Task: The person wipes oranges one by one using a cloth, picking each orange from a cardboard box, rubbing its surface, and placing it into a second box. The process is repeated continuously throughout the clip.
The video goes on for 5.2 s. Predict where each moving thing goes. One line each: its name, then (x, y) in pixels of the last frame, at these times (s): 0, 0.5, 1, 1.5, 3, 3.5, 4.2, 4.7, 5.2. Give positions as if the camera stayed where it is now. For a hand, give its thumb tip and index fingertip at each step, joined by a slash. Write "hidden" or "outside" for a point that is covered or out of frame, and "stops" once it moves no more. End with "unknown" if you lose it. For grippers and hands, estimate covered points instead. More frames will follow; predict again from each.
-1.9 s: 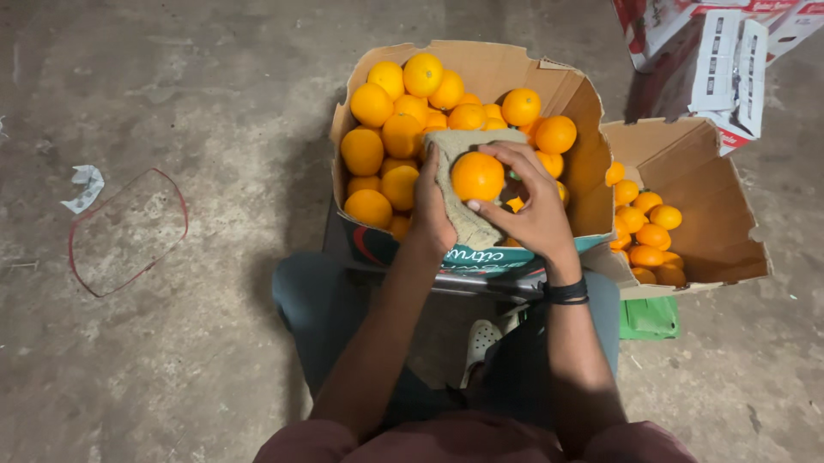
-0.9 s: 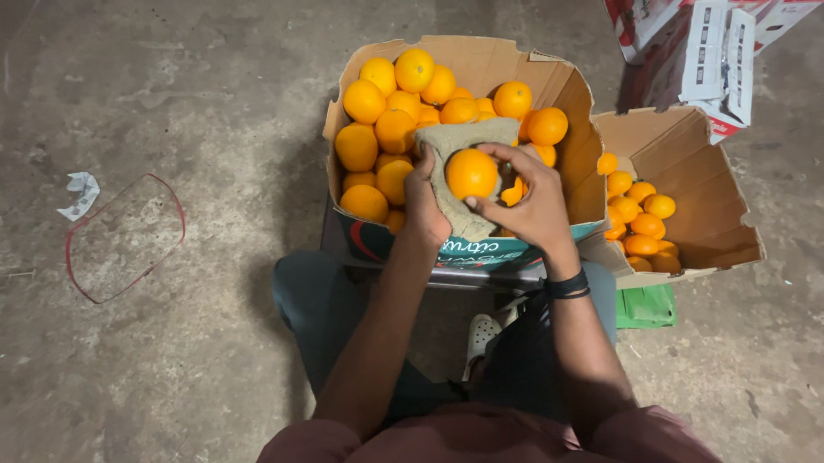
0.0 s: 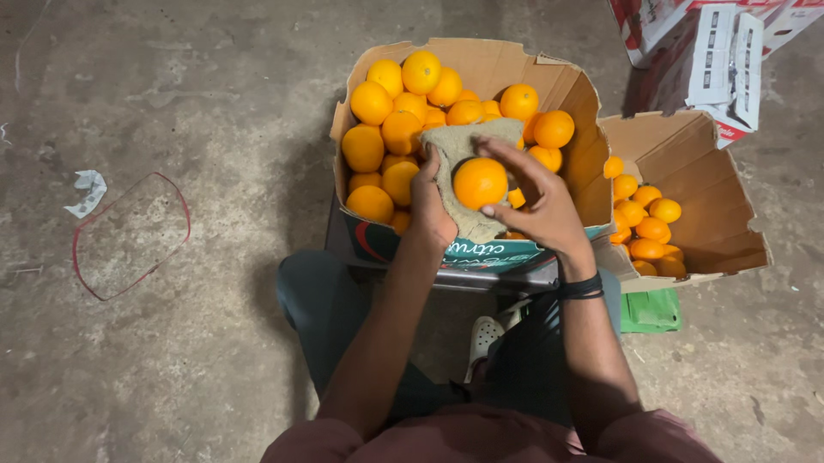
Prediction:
orange: (480, 184) (493, 157) (483, 169) (482, 174) (468, 186) (474, 186) (489, 180) (478, 193) (486, 177)
left hand: (430, 147)/(458, 139) (436, 144)/(468, 138) (438, 143)/(468, 136) (435, 146)/(464, 137) (428, 144)/(464, 134) (427, 146)/(458, 134) (442, 142)/(474, 134) stops
right hand: (482, 210)/(489, 146) (488, 194)/(496, 140) (484, 196)/(502, 148) (482, 199)/(496, 152) (479, 213)/(489, 167) (471, 216)/(482, 159) (476, 200)/(494, 156) (488, 210)/(487, 167) (486, 209)/(493, 164)

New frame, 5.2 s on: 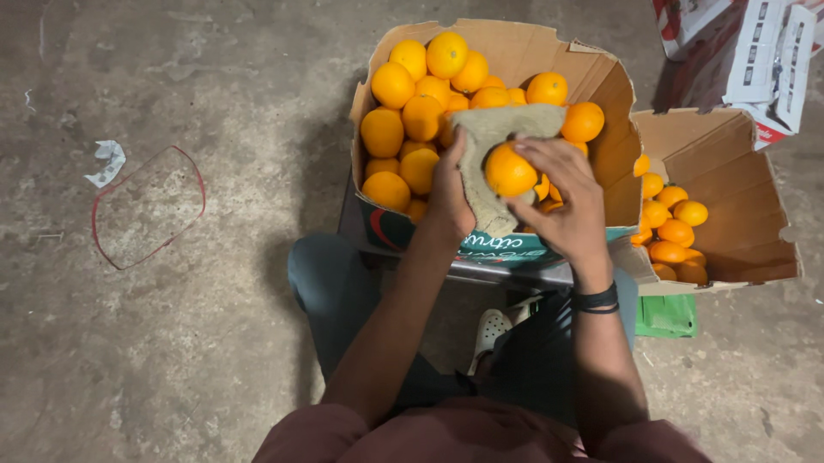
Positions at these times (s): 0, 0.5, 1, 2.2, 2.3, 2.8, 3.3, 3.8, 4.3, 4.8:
grey-green cloth: (494, 163) (494, 167) (478, 145) (462, 144) (460, 142) (478, 155) (479, 149) (476, 163) (484, 155) (479, 168)
orange: (511, 168) (542, 156) (531, 199) hidden hidden (700, 244) stops
orange: (491, 100) (491, 100) (491, 100) (491, 100) (490, 101) (510, 103) (480, 173) (487, 143) (487, 181) (500, 165)
left hand: (456, 130)/(492, 122) (462, 130)/(498, 125) (427, 132)/(457, 115) (435, 134)/(446, 119) (434, 133)/(449, 118) (438, 131)/(471, 120) (444, 133)/(474, 124) (443, 132)/(478, 121) stops
right hand: (507, 202)/(517, 155) (522, 176)/(549, 127) (529, 218)/(535, 164) (507, 127)/(505, 86) (499, 128)/(493, 84) (539, 105)/(525, 77) (481, 201)/(494, 148) (523, 129)/(508, 121) (503, 174)/(495, 167) (499, 188)/(508, 143)

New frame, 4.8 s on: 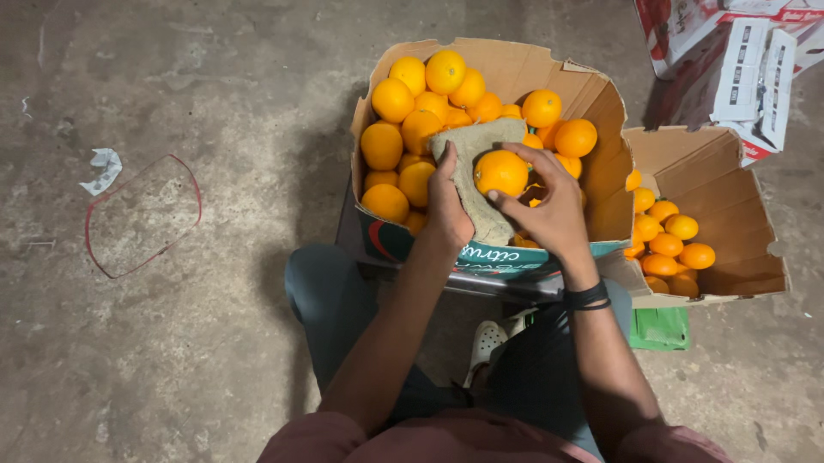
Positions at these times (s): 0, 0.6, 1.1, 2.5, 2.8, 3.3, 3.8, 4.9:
grey-green cloth: (478, 177) (485, 184) (486, 182) (494, 174) (483, 183) (490, 184) stops
orange: (501, 175) (518, 161) (511, 165) (497, 188) (513, 172) (516, 166) (504, 191) (499, 175)
left hand: (448, 145)/(480, 135) (463, 145)/(492, 140) (457, 143)/(488, 138) (467, 144)/(493, 141) (462, 143)/(493, 141) (463, 142)/(496, 140) (465, 145)/(494, 142) (461, 135)/(486, 131)
right hand: (498, 197)/(507, 153) (505, 178)/(536, 138) (535, 160)/(533, 142) (515, 180)/(503, 167) (495, 187)/(517, 136) (556, 161)/(540, 151) (511, 176)/(511, 164) (521, 168)/(521, 145)

